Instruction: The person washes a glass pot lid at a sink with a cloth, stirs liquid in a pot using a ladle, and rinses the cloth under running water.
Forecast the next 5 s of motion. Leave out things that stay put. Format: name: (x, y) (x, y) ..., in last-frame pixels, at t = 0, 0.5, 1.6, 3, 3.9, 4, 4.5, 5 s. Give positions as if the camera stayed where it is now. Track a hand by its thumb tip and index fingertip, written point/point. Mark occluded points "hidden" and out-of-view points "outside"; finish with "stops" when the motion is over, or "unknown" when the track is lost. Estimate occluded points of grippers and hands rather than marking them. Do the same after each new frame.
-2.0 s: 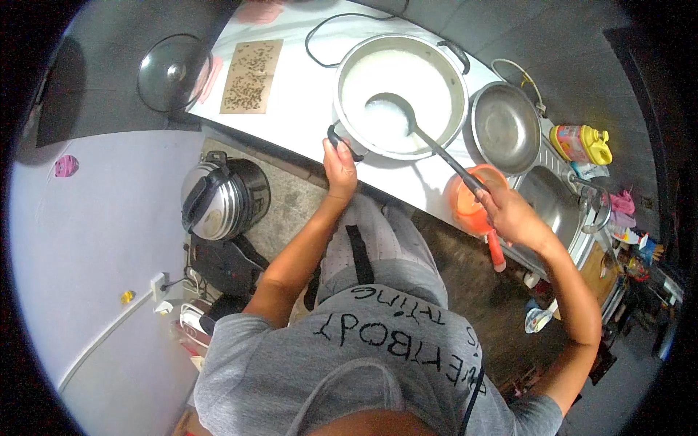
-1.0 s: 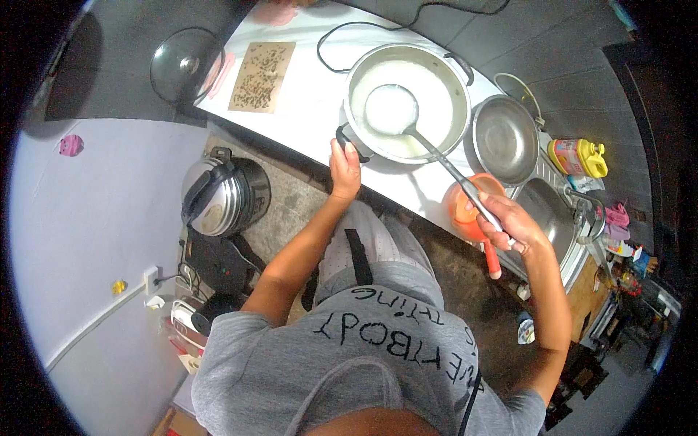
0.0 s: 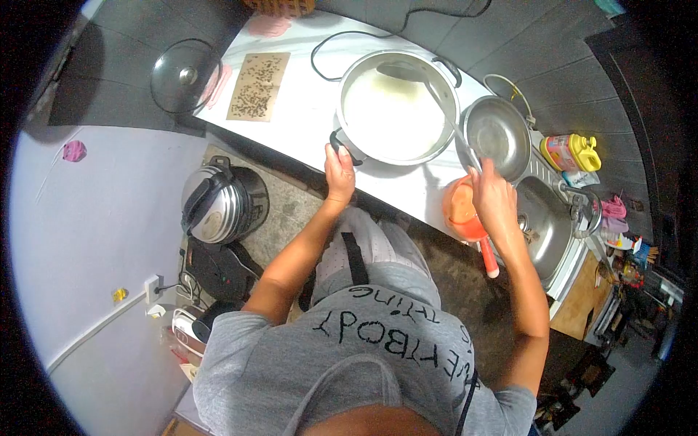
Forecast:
long metal ladle: (446, 116) (454, 126) (435, 124) (412, 122) (414, 159) (416, 160) (443, 124) (444, 119)
right hand: (475, 172)/(485, 168) (496, 170)/(508, 174) (481, 174)/(470, 188) (441, 175)/(450, 178) (444, 188)/(435, 203) (449, 193)/(438, 208) (473, 190)/(465, 199) (463, 168)/(474, 165)

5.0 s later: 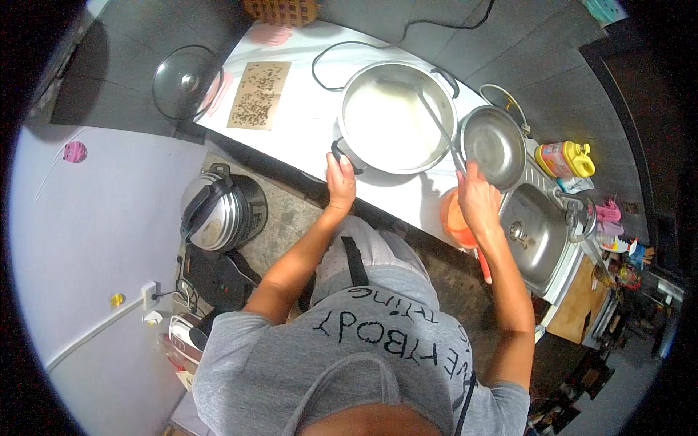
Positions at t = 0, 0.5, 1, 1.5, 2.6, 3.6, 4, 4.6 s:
long metal ladle: (442, 129) (414, 170) (434, 143) (420, 159) (413, 161) stops
left hand: (346, 157)/(343, 158) (345, 157)/(343, 158) (346, 157)/(343, 157) (345, 157)/(343, 156) (345, 155)/(344, 160) (338, 141)/(338, 145) (339, 143)/(341, 148) (331, 144)/(332, 145)
right hand: (460, 176)/(471, 173) (444, 192)/(434, 203) (459, 213)/(459, 212) (439, 222)/(451, 207) (488, 205)/(488, 196) (465, 123)/(462, 95) (470, 121)/(467, 97) (523, 183)/(522, 173)

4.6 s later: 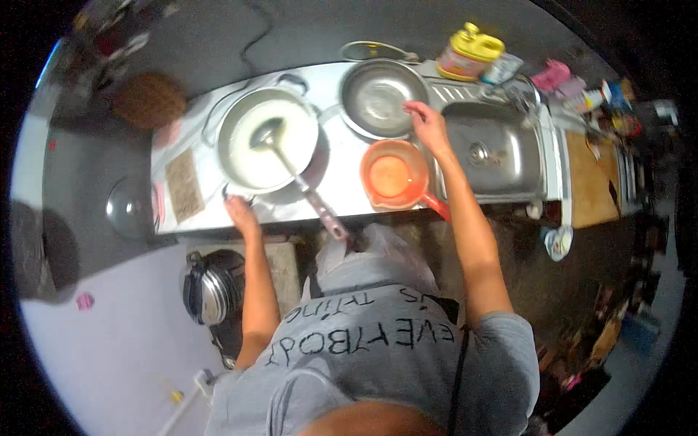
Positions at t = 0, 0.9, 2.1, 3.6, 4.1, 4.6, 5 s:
beige dishcloth: (494, 157) (506, 155) (503, 148) (514, 139) (509, 151) (499, 152) (496, 152)
left hand: (233, 197)/(237, 196) (260, 191)/(251, 184) (501, 136)/(498, 139) (505, 123)/(510, 121) (482, 133)/(492, 136) (497, 136)/(481, 138) (503, 153)/(492, 144)
right hand: (415, 112)/(408, 103) (500, 151)/(505, 151) (499, 127)/(493, 128) (527, 127)/(527, 114) (508, 149)/(505, 136) (491, 142)/(486, 136) (486, 131)/(483, 143)

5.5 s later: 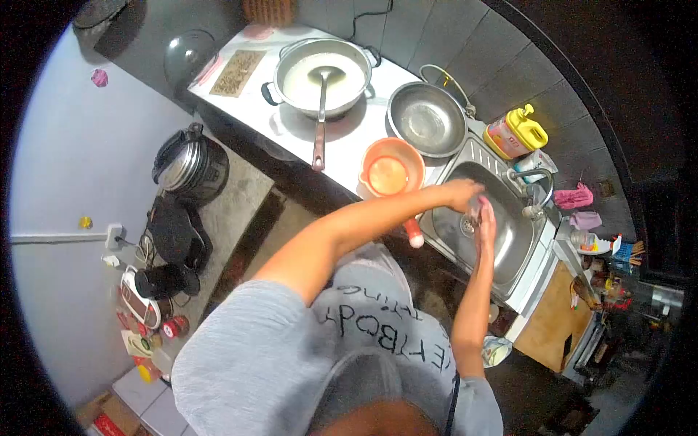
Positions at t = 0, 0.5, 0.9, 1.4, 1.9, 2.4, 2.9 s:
beige dishcloth: (477, 204) (449, 155) (391, 123) (386, 92) (337, 41) (349, 44) (359, 63)
left hand: (467, 205)/(481, 184) (426, 147)/(426, 142) (374, 99)/(369, 90) (296, 83)/(303, 78) (263, 82)/(259, 82) stops
right hand: (484, 204)/(479, 198) (473, 128)/(451, 128) (405, 103)/(421, 89) (390, 83)/(396, 86) (344, 45)/(332, 38) (354, 52)/(345, 42) (360, 71)/(359, 59)

